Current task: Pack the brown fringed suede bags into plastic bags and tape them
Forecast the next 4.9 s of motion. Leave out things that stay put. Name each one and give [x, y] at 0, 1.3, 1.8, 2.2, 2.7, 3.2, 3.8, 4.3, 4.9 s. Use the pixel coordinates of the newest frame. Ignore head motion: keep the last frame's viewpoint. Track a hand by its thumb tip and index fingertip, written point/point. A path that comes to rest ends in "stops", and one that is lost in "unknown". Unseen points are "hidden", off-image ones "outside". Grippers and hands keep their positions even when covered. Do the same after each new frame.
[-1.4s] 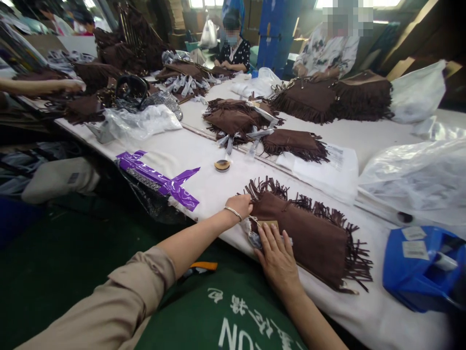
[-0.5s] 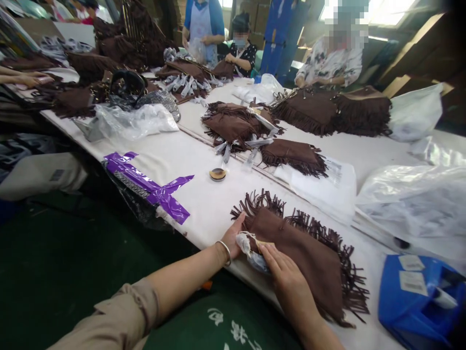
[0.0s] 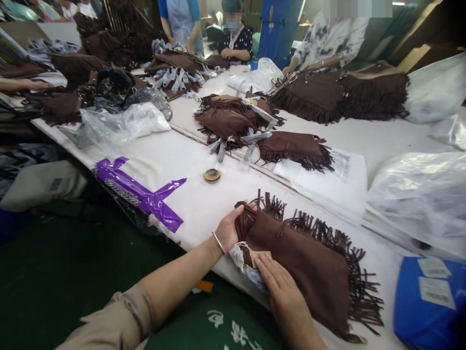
brown fringed suede bag: [306, 267] [323, 269] [310, 260] [320, 263] [307, 260] [306, 258] [312, 261] [302, 257] [300, 261]
left hand: [246, 208]/[254, 202] [327, 316]/[369, 332] outside [295, 246]/[299, 240] [327, 278]/[342, 260] [333, 276]/[349, 267] [271, 214]/[269, 207] [262, 213]/[257, 207] [259, 204]/[261, 213]
right hand: [276, 286]/[258, 263] [431, 321]/[386, 283] [324, 279]/[337, 258] [354, 337]/[361, 302] [346, 304]/[371, 286] [336, 301]/[349, 278] [389, 320]/[381, 295] [371, 295]/[359, 276] [382, 274]/[355, 268]

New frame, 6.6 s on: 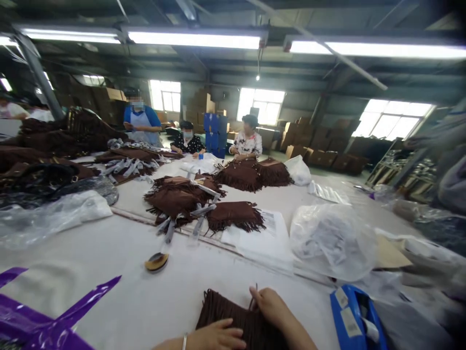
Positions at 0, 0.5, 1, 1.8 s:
brown fringed suede bag: [237, 321] [243, 325] [247, 330] [250, 327]
right hand: [249, 284]/[252, 309] [241, 340]/[234, 329] outside/[233, 334] outside/[236, 326]

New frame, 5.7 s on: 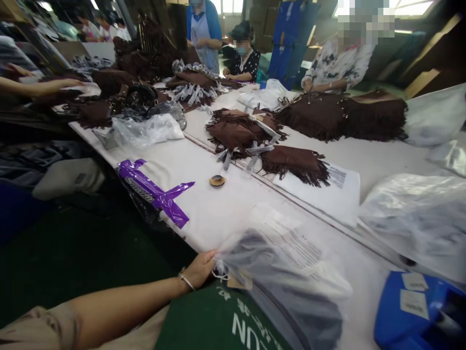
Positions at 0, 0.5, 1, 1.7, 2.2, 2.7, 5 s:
brown fringed suede bag: [280, 290] [274, 297] [321, 268] [279, 237] [280, 232] [283, 229] [283, 221]
translucent plastic packing bag: [284, 272] [277, 281] [318, 255] [272, 246] [273, 237] [273, 242] [283, 219]
left hand: [226, 256]/[230, 260] [216, 278]/[220, 282] [265, 203]/[266, 206] [230, 245]/[229, 259] [310, 308]/[313, 303] [319, 325]/[320, 317] unknown

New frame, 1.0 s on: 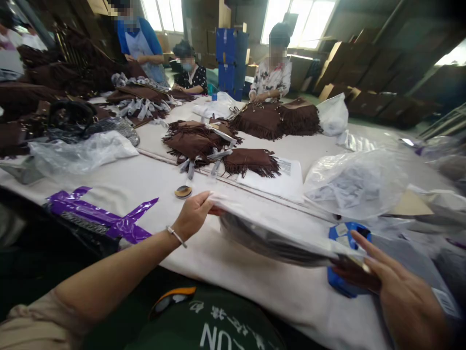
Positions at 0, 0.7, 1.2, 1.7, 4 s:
brown fringed suede bag: [280, 241] [249, 229] [250, 224] [252, 221] [250, 213]
translucent plastic packing bag: [277, 231] [245, 239] [245, 230] [246, 235] [250, 212]
left hand: [219, 198]/[223, 201] [203, 249]/[205, 263] [278, 278]/[281, 273] [285, 287]/[286, 280] unknown

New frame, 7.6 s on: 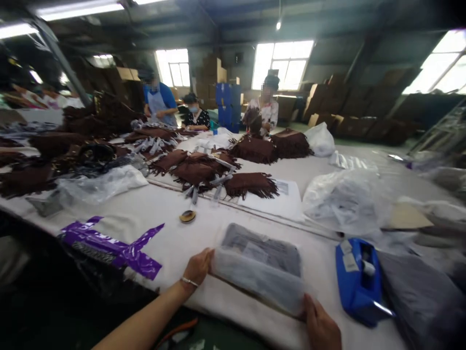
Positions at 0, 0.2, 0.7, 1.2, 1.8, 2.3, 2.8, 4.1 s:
left hand: [213, 253]/[215, 258] [218, 245]/[218, 245] [256, 259]/[252, 259] [257, 257]/[252, 257] [256, 257]/[252, 257] [253, 258]/[251, 258] stops
right hand: [307, 308]/[300, 309] [309, 310]/[300, 302] [306, 297]/[303, 308] [414, 310]/[399, 304] [409, 310]/[401, 300] [377, 310]/[404, 302] [273, 266]/[263, 239] [313, 251]/[313, 251]

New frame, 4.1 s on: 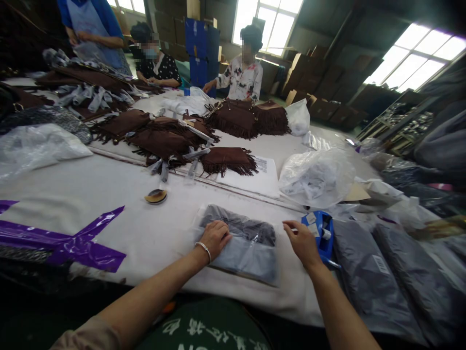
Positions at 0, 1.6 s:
left hand: [230, 237]/[228, 237] [205, 232]/[201, 233]
right hand: [289, 227]/[288, 226] [211, 233]/[214, 223]

